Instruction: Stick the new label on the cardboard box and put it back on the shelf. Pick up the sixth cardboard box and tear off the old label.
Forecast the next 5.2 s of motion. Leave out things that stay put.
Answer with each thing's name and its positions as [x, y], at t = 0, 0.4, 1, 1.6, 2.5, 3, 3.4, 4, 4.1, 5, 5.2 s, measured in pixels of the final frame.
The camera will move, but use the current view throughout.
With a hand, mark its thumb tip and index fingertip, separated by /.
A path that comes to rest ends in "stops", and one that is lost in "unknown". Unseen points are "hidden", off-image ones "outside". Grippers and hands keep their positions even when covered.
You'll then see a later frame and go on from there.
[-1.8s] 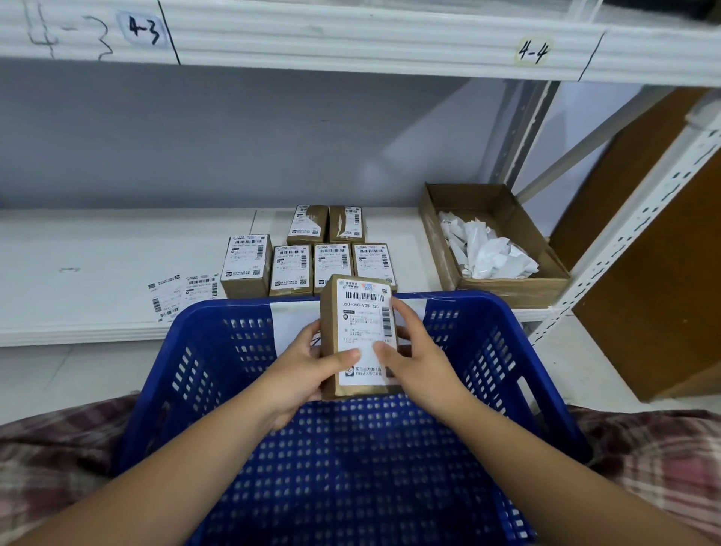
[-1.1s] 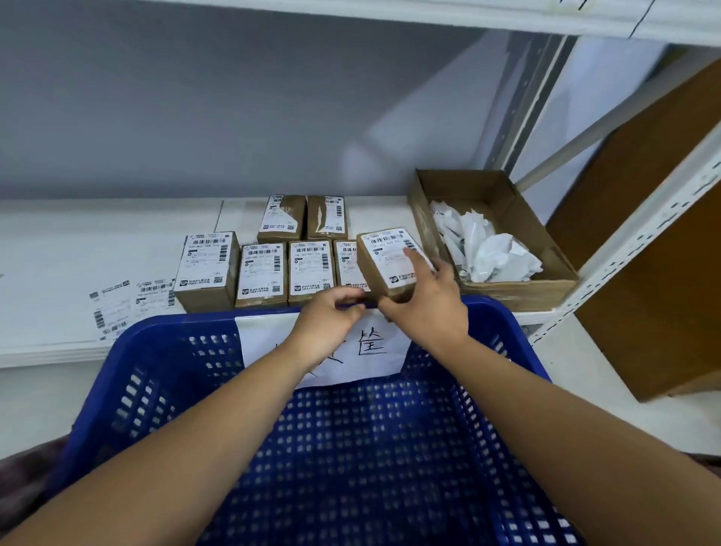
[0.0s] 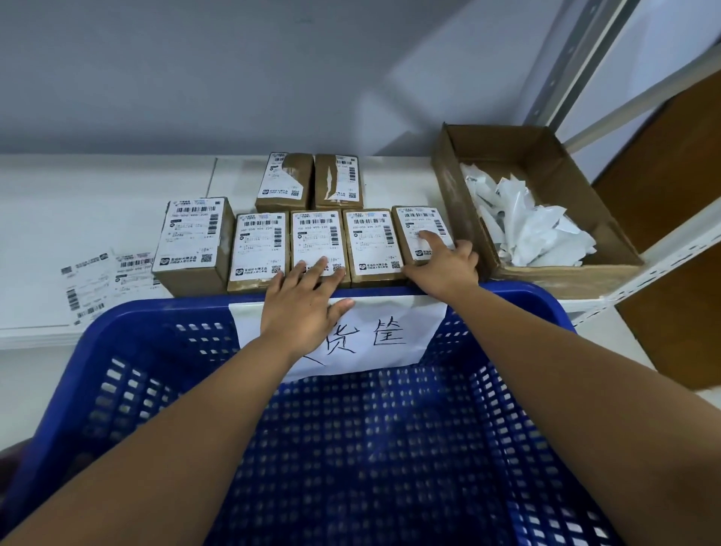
small taped brown cardboard box: [285, 181] [285, 181] [285, 181] [287, 177] [291, 176] [299, 120] [373, 221] [376, 440] [373, 449] [364, 477] [358, 484]
torn white shipping label: [279, 180] [279, 180] [279, 180] [279, 171] [283, 174] [278, 129] [341, 227] [358, 462] [357, 473] [345, 499] [341, 507]
left hand: [350, 297]/[341, 263] [350, 296]/[341, 265] [346, 293]/[330, 254] [297, 214]/[291, 192] [304, 203]/[262, 177] [315, 177]/[252, 133] [384, 300]/[307, 211] [310, 388]/[287, 292] [319, 385]/[300, 296] [310, 367]/[310, 363] [301, 364]/[302, 367]
right hand: [402, 264]/[421, 231] [402, 266]/[422, 240] [408, 269]/[421, 243] [353, 218]/[337, 187] [354, 211]/[344, 184] [336, 145]/[350, 165] [357, 202]/[407, 177] [371, 430]/[381, 350] [376, 444]/[383, 354] [367, 465]/[378, 365] [355, 475]/[375, 372]

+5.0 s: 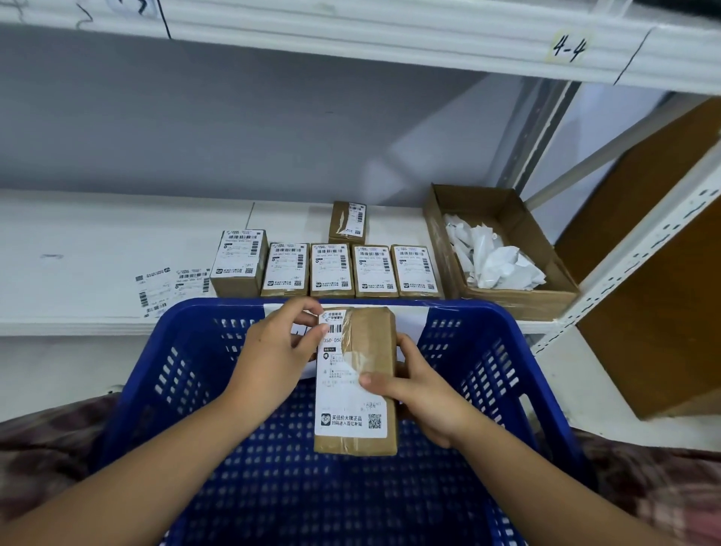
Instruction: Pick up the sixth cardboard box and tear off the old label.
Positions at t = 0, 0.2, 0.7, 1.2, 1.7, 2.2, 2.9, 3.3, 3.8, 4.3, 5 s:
small taped brown cardboard box: [356, 379] [352, 385] [346, 387] [353, 400] [348, 405] [344, 417] [351, 442] [350, 443] [353, 434] [362, 419] [360, 431]
torn white shipping label: [345, 390] [342, 395] [334, 399] [342, 412] [337, 416] [328, 431] [339, 452] [340, 456] [344, 447] [355, 435] [353, 447]
left hand: [327, 324]/[328, 314] [322, 322]/[323, 320] [309, 315]/[309, 324] [315, 330]/[316, 340] [322, 335]/[323, 334] [331, 345]/[332, 351] [342, 363]/[339, 370] [342, 362]/[341, 370] [349, 367]/[337, 374] [351, 375]/[349, 377] [358, 387]/[376, 335]
right hand: [358, 383]/[369, 336] [351, 392]/[367, 339] [347, 389]/[360, 335] [359, 357]/[364, 345] [353, 361]/[362, 349] [356, 357]/[372, 339] [358, 363]/[354, 351] [362, 361]/[352, 360] [367, 352]/[358, 364] [379, 343]/[370, 356] [367, 354]/[367, 361]

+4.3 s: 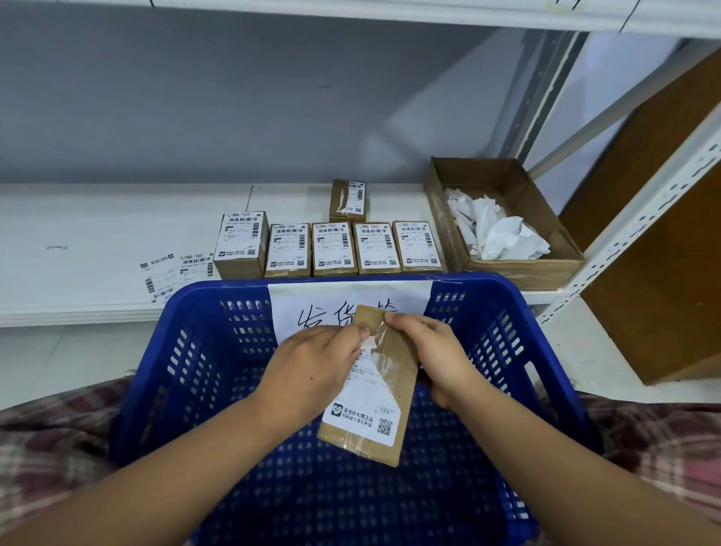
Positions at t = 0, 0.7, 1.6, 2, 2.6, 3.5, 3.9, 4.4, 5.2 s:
small taped brown cardboard box: [370, 385] [368, 396] [363, 371] [372, 358] [387, 345] [374, 354] [380, 342] [385, 342] [395, 332]
torn white shipping label: [363, 397] [362, 410] [353, 392] [363, 379] [378, 367] [368, 367] [366, 362] [373, 361] [382, 360]
left hand: [357, 344]/[355, 346] [364, 357]/[380, 306] [340, 361]/[343, 350] [338, 368]/[345, 343] [354, 363]/[359, 346] [355, 359]/[369, 303] [333, 347]/[345, 340] [344, 342]/[345, 346] [336, 359]/[349, 329]
right hand: [384, 314]/[375, 327] [372, 325]/[373, 333] [367, 341]/[376, 340] [373, 328]/[387, 332] [392, 314]/[403, 322] [378, 320]/[383, 328] [385, 310]/[394, 320] [375, 322]/[379, 325] [384, 311]/[384, 318]

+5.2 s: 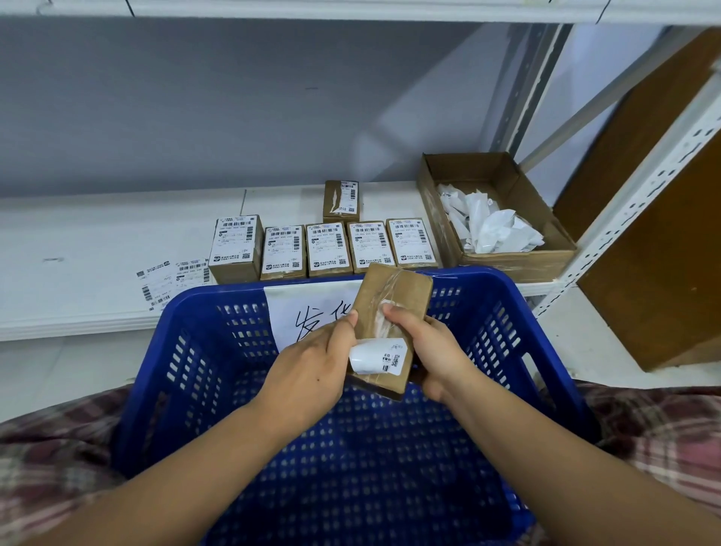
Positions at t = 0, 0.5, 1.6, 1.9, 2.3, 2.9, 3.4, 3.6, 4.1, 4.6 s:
small taped brown cardboard box: [390, 329] [390, 332] [397, 331] [399, 329] [440, 320] [400, 325] [360, 275] [349, 258] [347, 245] [353, 257]
torn white shipping label: [377, 357] [384, 362] [396, 370] [399, 377] [376, 359] [322, 313] [322, 302] [304, 282] [317, 292] [320, 295]
left hand: [332, 358]/[344, 327] [346, 355]/[360, 342] [337, 407]/[357, 384] [341, 397]/[364, 386] [338, 374]/[349, 369] [322, 307]/[308, 303] [323, 305]/[318, 301] [294, 277]/[305, 284] [314, 288]/[316, 287] [312, 289]/[310, 286]
right hand: [378, 308]/[379, 315] [381, 312]/[378, 321] [390, 312]/[392, 321] [394, 311]/[396, 320] [434, 298]/[443, 311] [407, 298]/[427, 309] [359, 246]/[374, 261] [354, 227]/[366, 244] [356, 216]/[370, 236] [365, 228]/[379, 250]

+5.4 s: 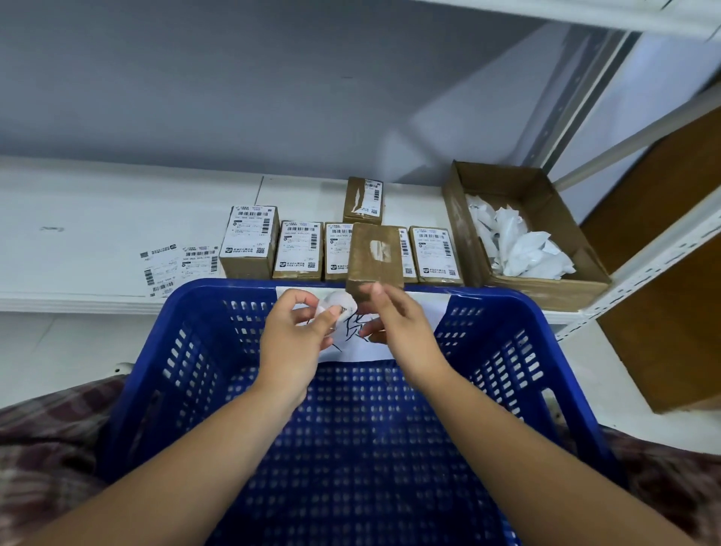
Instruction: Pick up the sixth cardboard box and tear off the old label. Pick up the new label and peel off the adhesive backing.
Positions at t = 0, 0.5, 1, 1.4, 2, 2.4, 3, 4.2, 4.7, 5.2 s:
torn white shipping label: [336, 305] [360, 316] [415, 313] [500, 260] [501, 259] hidden hidden hidden hidden hidden
left hand: [335, 302]/[322, 303] [347, 305]/[359, 316] [341, 314]/[336, 282] [345, 334]/[354, 323] [354, 332]/[366, 329] [344, 335]/[358, 332] [339, 330]/[355, 327] [178, 289]/[163, 300] unknown
right hand: [368, 286]/[355, 292] [352, 317]/[354, 302] [409, 319]/[412, 305] [500, 261]/[509, 253] [494, 260]/[516, 248] [489, 273]/[499, 263] [462, 260]/[462, 249] [262, 275]/[258, 275] [259, 281]/[260, 284] [268, 285]/[268, 288]

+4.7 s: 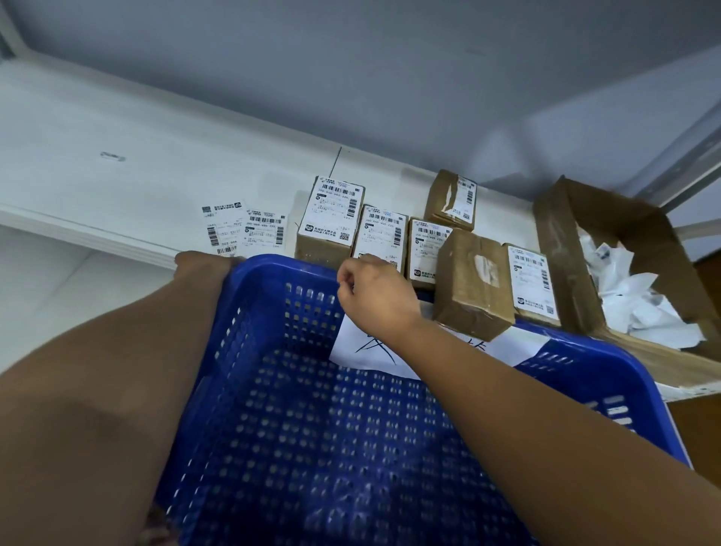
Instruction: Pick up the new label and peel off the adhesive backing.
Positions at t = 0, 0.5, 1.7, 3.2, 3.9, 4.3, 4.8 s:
intact white shipping label with backing: [260, 234] [254, 241] [513, 373] [484, 414] [495, 417] stops
right hand: [343, 276]/[340, 278] [351, 283]/[347, 285] [573, 356]/[566, 345] [519, 435]/[523, 440] [526, 437]/[514, 447] [522, 439]/[508, 444] [523, 440]/[511, 451]

